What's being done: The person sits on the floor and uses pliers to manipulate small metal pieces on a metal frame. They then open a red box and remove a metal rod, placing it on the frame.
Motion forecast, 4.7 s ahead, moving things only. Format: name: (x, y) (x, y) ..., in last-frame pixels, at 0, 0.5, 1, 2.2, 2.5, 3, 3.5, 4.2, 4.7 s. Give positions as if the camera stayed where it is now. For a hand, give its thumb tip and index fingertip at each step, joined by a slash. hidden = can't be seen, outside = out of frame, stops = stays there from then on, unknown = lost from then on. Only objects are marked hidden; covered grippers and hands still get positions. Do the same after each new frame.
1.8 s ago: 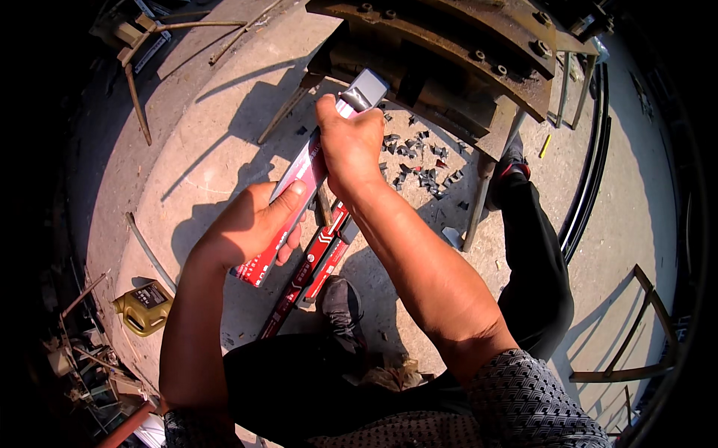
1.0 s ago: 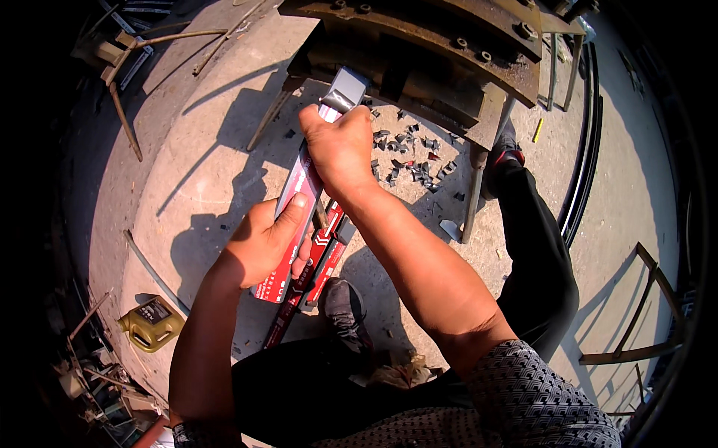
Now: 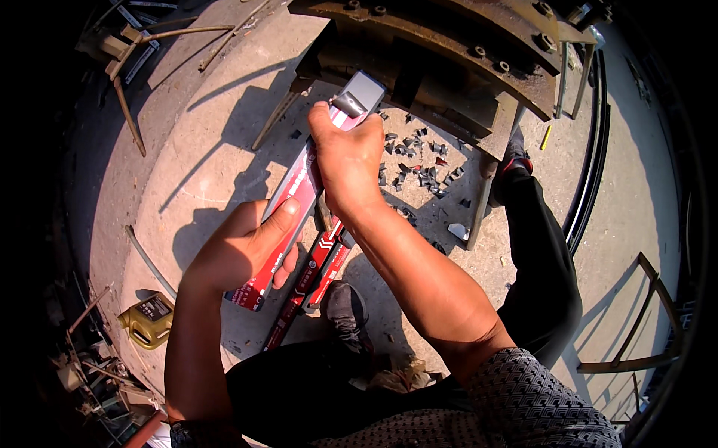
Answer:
aluminium profile with red printed film: (300, 188) (295, 182) (318, 184) (327, 172) (331, 165) (323, 175) stops
left hand: (300, 197)/(291, 241) (295, 191)/(288, 234) (317, 202)/(316, 241) (334, 161)/(333, 200) (331, 156)/(320, 187) unknown
right hand: (322, 104)/(332, 117) (316, 99)/(334, 112) (318, 110)/(334, 113) (385, 178)/(387, 185) (430, 231)/(433, 231) (468, 300)/(475, 298) (452, 304)/(457, 298) (448, 304)/(452, 298) (436, 322)/(441, 318)

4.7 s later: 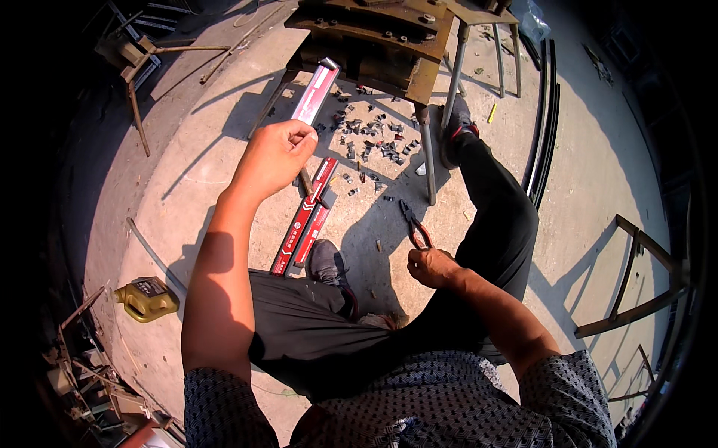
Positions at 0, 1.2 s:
left hand: (316, 140)/(312, 139) (300, 131)/(298, 131)
right hand: (411, 266)/(415, 263) (418, 289)/(426, 287)

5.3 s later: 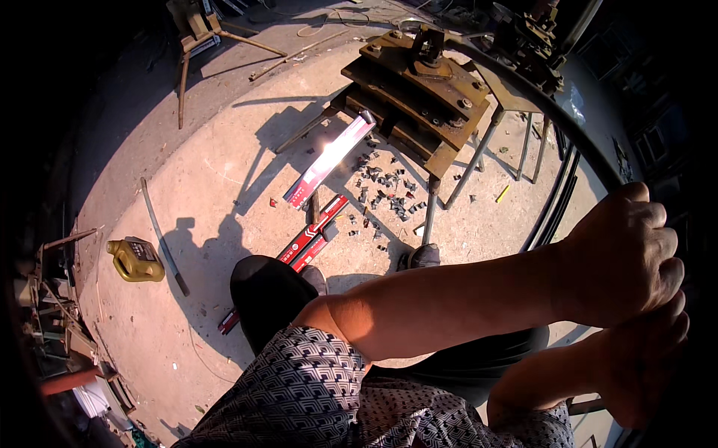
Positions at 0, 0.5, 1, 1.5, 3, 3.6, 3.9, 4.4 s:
aluminium profile with red printed film: (329, 160) (329, 160) (329, 160) (327, 155) (329, 149) (331, 186) (368, 193) (396, 187)
long metal press lever: (563, 118) (485, 169) (486, 185) (496, 185) hidden hidden hidden hidden
left hand: (651, 281)/(641, 270) (505, 306)/(502, 301) (350, 182)/(347, 154) (330, 177)/(310, 161) (319, 179)/(302, 168) (293, 206)/(282, 193) (305, 198)/(303, 183) (319, 176)/(321, 156)

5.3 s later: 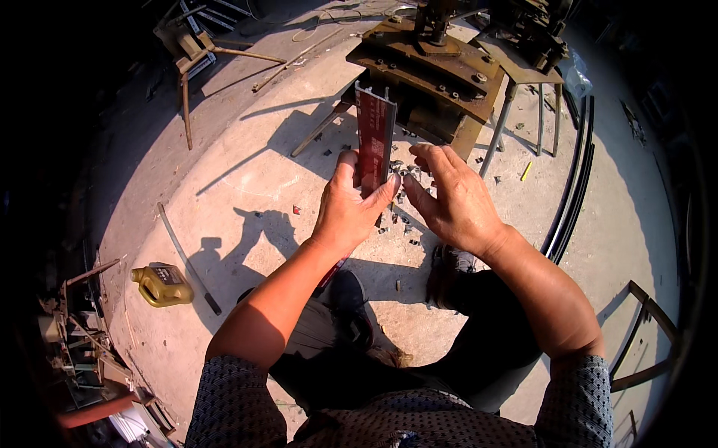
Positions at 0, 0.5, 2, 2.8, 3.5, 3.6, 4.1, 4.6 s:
aluminium profile with red printed film: (374, 157) (398, 167) (420, 186) (406, 183) (395, 180) (403, 185) (406, 189) (395, 191)
left hand: (396, 181)/(373, 163) (393, 194)/(371, 170) (406, 216)/(395, 179) (411, 199)/(390, 165) (411, 199)/(392, 171) (417, 204)/(399, 176) (407, 211)/(392, 175) (393, 210)/(376, 191)
right hand: (411, 184)/(417, 151) (451, 137)/(462, 102) (484, 158)/(484, 147) (450, 179)/(453, 163) (425, 183)/(441, 182) (424, 176)/(439, 182) (448, 148)/(444, 174) (427, 218)/(432, 204)

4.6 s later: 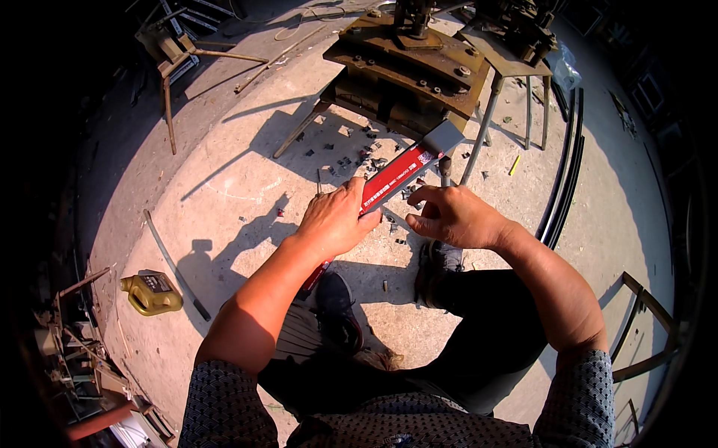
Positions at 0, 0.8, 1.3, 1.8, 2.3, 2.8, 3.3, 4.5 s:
aluminium profile with red printed film: (376, 193) (368, 203) (367, 205) (365, 204) (362, 205) (360, 206) (359, 205) (356, 201)
left hand: (375, 212)/(356, 192) (373, 219)/(350, 204) (370, 222)/(349, 205) (368, 221)/(348, 206) (365, 221)/(345, 207) (364, 220)/(343, 206) (364, 219)/(342, 206) (359, 217)/(338, 203)
right hand: (409, 220)/(414, 205) (415, 234)/(415, 219) stops

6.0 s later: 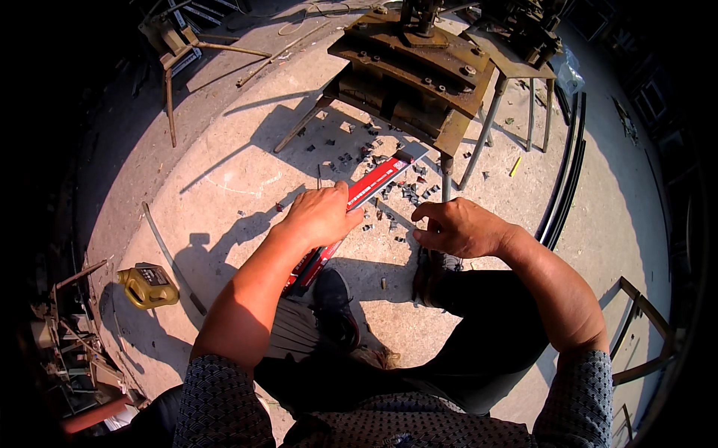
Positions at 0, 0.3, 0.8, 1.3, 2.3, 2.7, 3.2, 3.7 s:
aluminium profile with red printed film: (353, 197) (352, 195) (351, 194) (348, 192) (342, 186) (317, 173) (311, 160) (317, 156)
left hand: (358, 211)/(336, 197) (357, 209)/(334, 197) (356, 208)/(333, 196) (355, 206)/(332, 195) (347, 199)/(325, 193) (325, 181)/(305, 180) (320, 165)/(304, 179) (326, 160)/(312, 177)

